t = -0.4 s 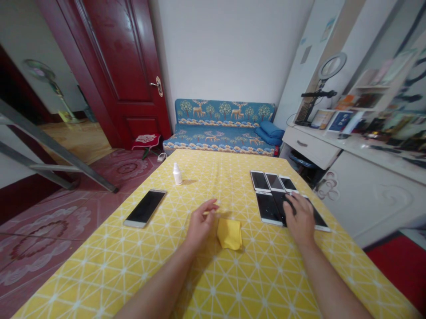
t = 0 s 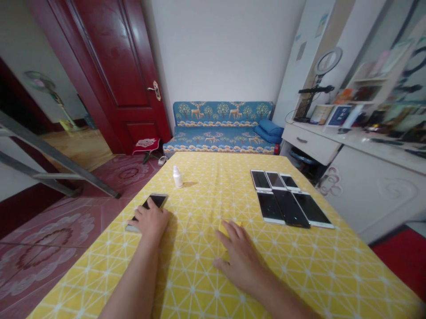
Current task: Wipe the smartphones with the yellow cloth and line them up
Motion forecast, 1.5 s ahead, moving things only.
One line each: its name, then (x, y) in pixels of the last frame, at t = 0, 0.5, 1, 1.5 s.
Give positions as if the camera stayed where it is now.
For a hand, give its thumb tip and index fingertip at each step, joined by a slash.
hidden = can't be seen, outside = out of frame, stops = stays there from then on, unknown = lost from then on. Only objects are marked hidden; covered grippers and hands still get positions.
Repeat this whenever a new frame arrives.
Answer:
gold-edged smartphone with black screen: (148, 211) (170, 212) (215, 211) (217, 209)
yellow cloth: (230, 234) (227, 233) (241, 223) (242, 224)
left hand: (161, 208)/(148, 201) (181, 212)/(162, 201) (211, 213)/(210, 203) (212, 218)/(215, 209)
right hand: (215, 262)/(214, 232) (230, 235)/(222, 234) (242, 217)/(240, 222) (241, 217)/(240, 223)

